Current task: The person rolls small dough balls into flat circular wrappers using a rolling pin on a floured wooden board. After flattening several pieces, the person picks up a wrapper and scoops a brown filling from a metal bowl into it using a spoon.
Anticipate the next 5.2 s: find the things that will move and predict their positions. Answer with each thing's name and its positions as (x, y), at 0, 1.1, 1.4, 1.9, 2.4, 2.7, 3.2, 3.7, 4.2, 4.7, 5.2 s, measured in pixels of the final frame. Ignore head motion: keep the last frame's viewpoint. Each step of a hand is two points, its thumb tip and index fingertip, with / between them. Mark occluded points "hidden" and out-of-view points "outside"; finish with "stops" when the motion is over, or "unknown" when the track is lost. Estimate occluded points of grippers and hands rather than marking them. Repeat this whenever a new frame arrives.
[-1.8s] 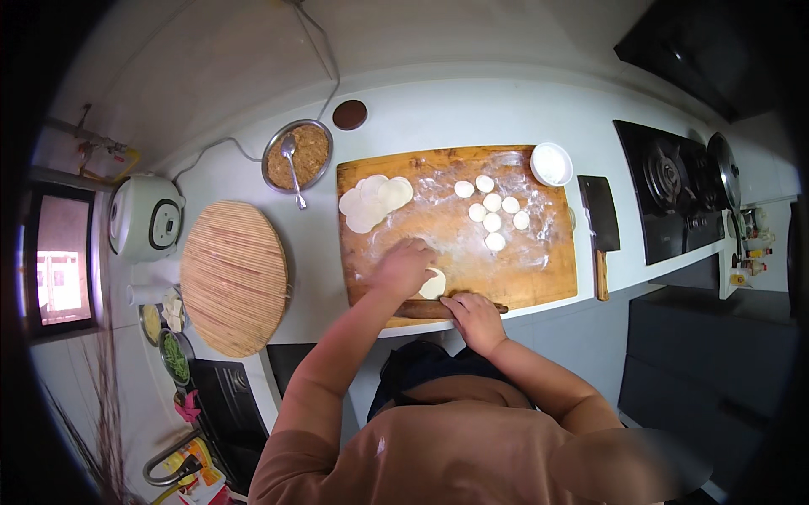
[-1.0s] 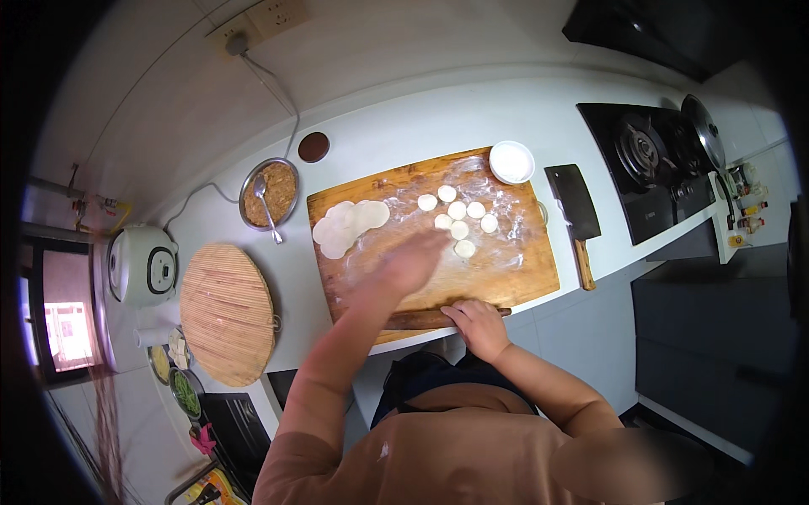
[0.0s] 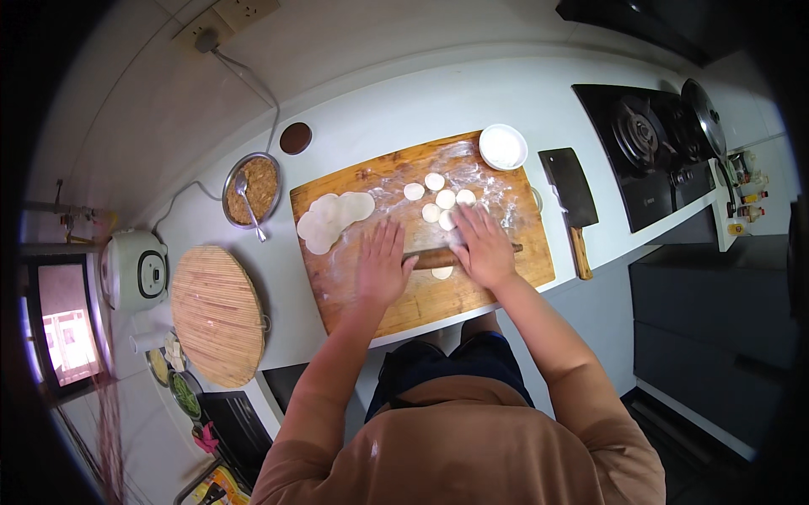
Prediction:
wooden rolling pin: (440, 258) (438, 300) (437, 308) (434, 272) (434, 275) (428, 268) (433, 263) (442, 295) (443, 301) (429, 257) (427, 292)
white dough piece: (441, 268) (441, 275) (439, 271) (431, 269) (431, 269) (431, 269) (431, 269) (435, 272) (422, 274) stops
left hand: (413, 262)/(400, 228) (441, 267)/(441, 259) (427, 278)/(433, 272) (409, 286)/(396, 252) (408, 298)/(392, 262) (405, 281)/(387, 245) (412, 266)/(399, 238) (431, 268)/(426, 261) (405, 301)/(411, 286) (407, 252)/(396, 217) (404, 291)/(400, 266)
right hand: (454, 250)/(457, 216) (464, 304)/(453, 288) (464, 311)/(451, 296) (450, 276)/(445, 245) (446, 282)/(438, 246) (442, 263)/(437, 226) (453, 256)/(459, 219) (464, 303)/(453, 283) (467, 308)/(459, 288) (444, 246)/(453, 218) (444, 310)/(441, 279)

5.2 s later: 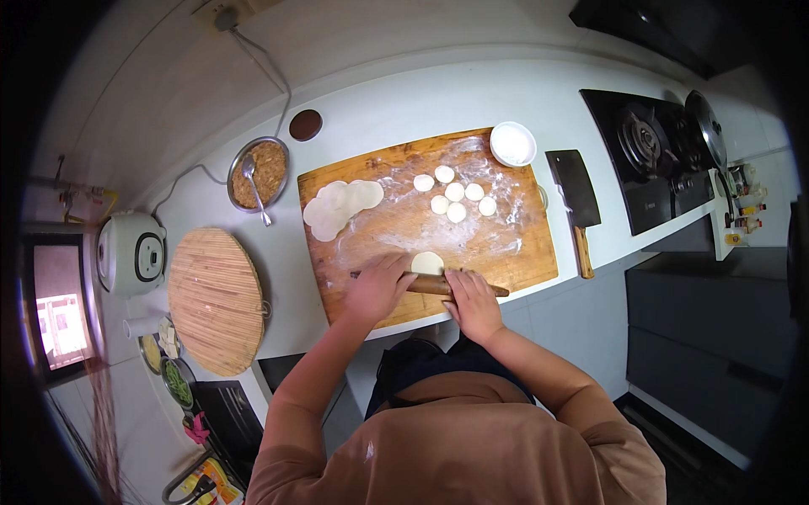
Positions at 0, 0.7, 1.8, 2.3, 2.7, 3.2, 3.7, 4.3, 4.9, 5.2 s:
wooden rolling pin: (431, 284) (441, 298) (444, 272) (437, 264) (432, 248) (448, 285) (493, 291) (496, 293) (460, 262) (455, 237)
white dough piece: (427, 265) (385, 232) (361, 197) (361, 197) (361, 197) hidden hidden hidden hidden hidden
white dough piece: (439, 205) (439, 205) (439, 205) (439, 205) (439, 205) (434, 256) (513, 230) (483, 256) (455, 252) (455, 252)
left hand: (408, 282)/(406, 257) (397, 239)/(395, 233) (407, 284)/(405, 251) (409, 278)/(398, 240) (406, 244)/(394, 218) (433, 248)/(428, 240) (500, 238)/(509, 222) (463, 279)/(485, 256) (423, 279)/(420, 243) (426, 231)/(412, 195)
right hand: (448, 303)/(446, 271) (470, 307)/(456, 290) (468, 282)/(459, 262) (449, 278)/(455, 237) (447, 248)/(456, 210) (470, 292)/(462, 274) (512, 302)/(510, 284) (518, 306)/(514, 284) (477, 273)/(475, 243) (468, 221)/(481, 186)

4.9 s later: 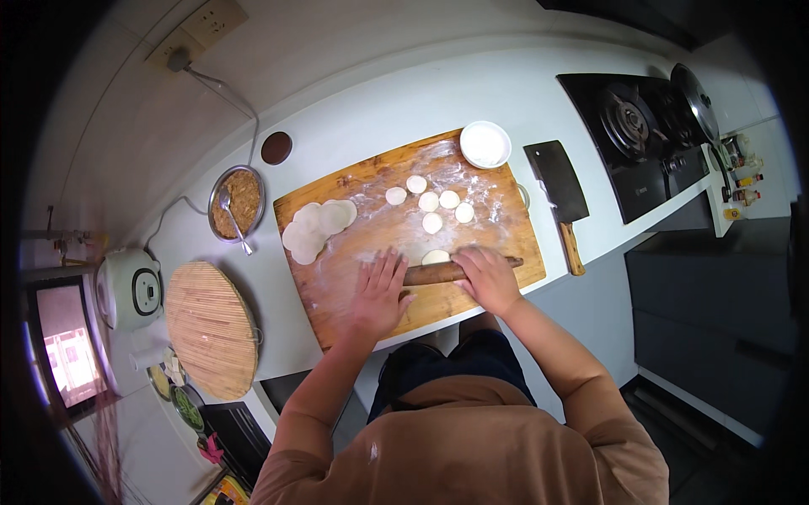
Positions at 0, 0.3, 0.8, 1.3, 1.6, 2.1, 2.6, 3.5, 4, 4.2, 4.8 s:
wooden rolling pin: (442, 271) (435, 247) (434, 251) (440, 287) (436, 308) (418, 257) (420, 265) (442, 282) (432, 277) (438, 294) (440, 299)
white dough piece: (436, 261) (436, 261) (436, 261) (439, 265) (419, 279) (419, 279) (419, 279) (419, 279) (419, 279) (419, 279) (386, 259)
left hand: (408, 291)/(400, 256) (405, 242)/(388, 208) (408, 245)/(390, 213) (431, 277)/(442, 256) (403, 302)/(407, 272) (390, 259)/(372, 226) (400, 276)/(377, 242) (418, 316)/(402, 280) (405, 292)/(390, 261) (419, 279)/(411, 255) (380, 246)/(378, 241)
right hand: (461, 281)/(455, 252) (447, 229)/(457, 192) (448, 241)/(461, 200) (464, 301)/(457, 276) (461, 316)/(448, 297) (430, 247)/(430, 210) (433, 253)/(432, 215) (468, 287)/(456, 263) (450, 279)/(451, 241) (460, 309)/(457, 275) (464, 306)/(455, 287)

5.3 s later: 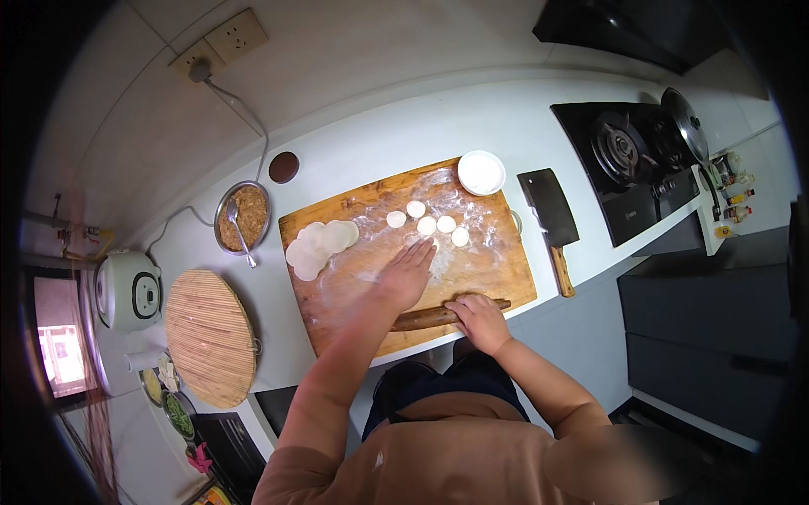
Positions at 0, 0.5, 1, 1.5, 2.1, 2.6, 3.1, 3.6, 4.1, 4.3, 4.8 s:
wooden rolling pin: (435, 317) (437, 302) (426, 283) (435, 313) (438, 304) (430, 291) (421, 284) (440, 309) (464, 317) (481, 316) (507, 307)
white dough piece: (427, 245) (424, 283) (424, 283) (426, 286) (428, 289) (428, 289) (428, 289) (430, 287) (465, 279) (491, 245) (474, 226)
white dough piece: (460, 236) (460, 236) (460, 236) (460, 236) (460, 236) (460, 236) (460, 236) (460, 236) (460, 236) (451, 240) (428, 248)
left hand: (425, 270)/(432, 248) (402, 324)/(400, 289) (402, 293)/(389, 261) (427, 282)/(428, 273) (402, 324)/(400, 294) (406, 307)/(392, 270) (399, 301)/(375, 270) (422, 284)/(414, 276) (461, 277)/(461, 267) (472, 240)/(475, 227) (491, 257)/(474, 223)
right hand: (457, 324)/(448, 305) (460, 310)/(450, 288) (439, 282)/(442, 245) (460, 319)/(449, 303) (460, 314)/(453, 293) (444, 295)/(444, 260) (428, 271)/(424, 236) (465, 317)/(458, 298) (488, 324)/(481, 306) (501, 324)/(494, 305) (528, 309)/(518, 291)

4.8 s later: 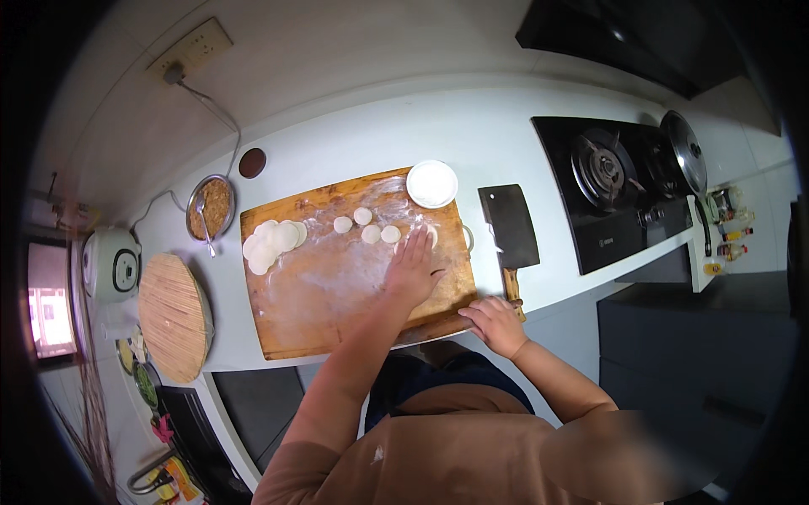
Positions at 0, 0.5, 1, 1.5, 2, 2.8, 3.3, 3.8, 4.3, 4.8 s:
wooden rolling pin: (449, 324) (439, 327) (438, 321) (436, 323) (429, 321) (404, 301) (402, 302) (405, 295) (409, 327) (379, 294)
white dough piece: (427, 237) (393, 251) (406, 274) (413, 281) (386, 297) stops
white dough piece: (371, 256) (349, 262) stops
left hand: (443, 271)/(429, 234) (400, 282)/(389, 247) (397, 276)/(389, 265) (405, 278)/(397, 272) (388, 312)/(386, 302) (379, 322)/(358, 289) (376, 322)/(360, 289) (383, 302)/(378, 275) (379, 331)/(373, 302) (348, 293)/(329, 267)
right hand: (472, 329)/(461, 310) (467, 324)/(452, 309) (465, 320)/(451, 304) (462, 323)/(447, 306) (456, 320)/(441, 305) (418, 306)/(409, 268) (419, 310)/(414, 269) (424, 305)/(422, 269) (431, 331)/(414, 315) (388, 277)/(382, 249)

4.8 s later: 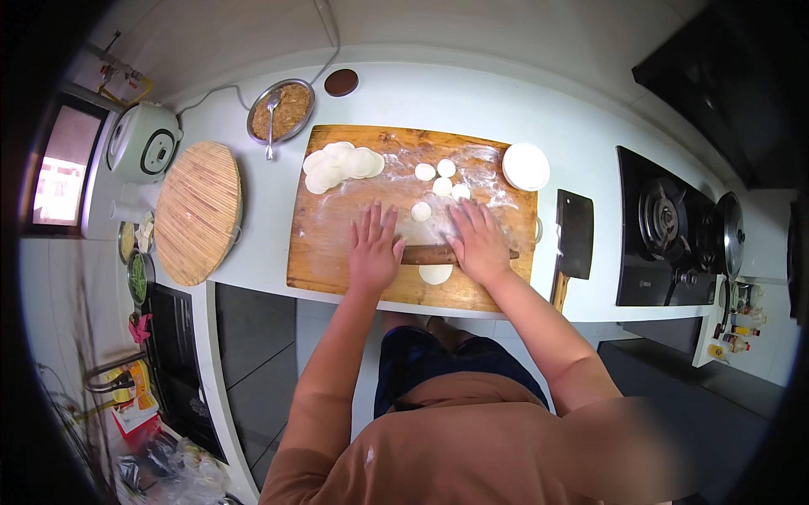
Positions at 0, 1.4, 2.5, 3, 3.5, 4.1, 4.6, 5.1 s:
wooden rolling pin: (435, 255) (446, 298) (440, 253) (438, 248) (445, 288) (455, 300) (458, 283) (455, 237)
white dough piece: (421, 211) (421, 211) (421, 211) (421, 211) (446, 256) (476, 231) (461, 249) (461, 249)
left hand: (401, 243)/(392, 211) (373, 203)/(369, 182) (414, 272)/(401, 233) (408, 250)/(396, 220) (439, 252)/(431, 244) (473, 260)/(480, 226) (423, 277)/(428, 241) (432, 233)/(422, 195)
right hand: (450, 241)/(455, 211) (471, 306)/(461, 290) (454, 260)/(460, 221) (450, 249)/(458, 211) (469, 297)/(460, 277) (478, 308)/(471, 289) (482, 293)/(475, 272) (472, 237)/(487, 203)

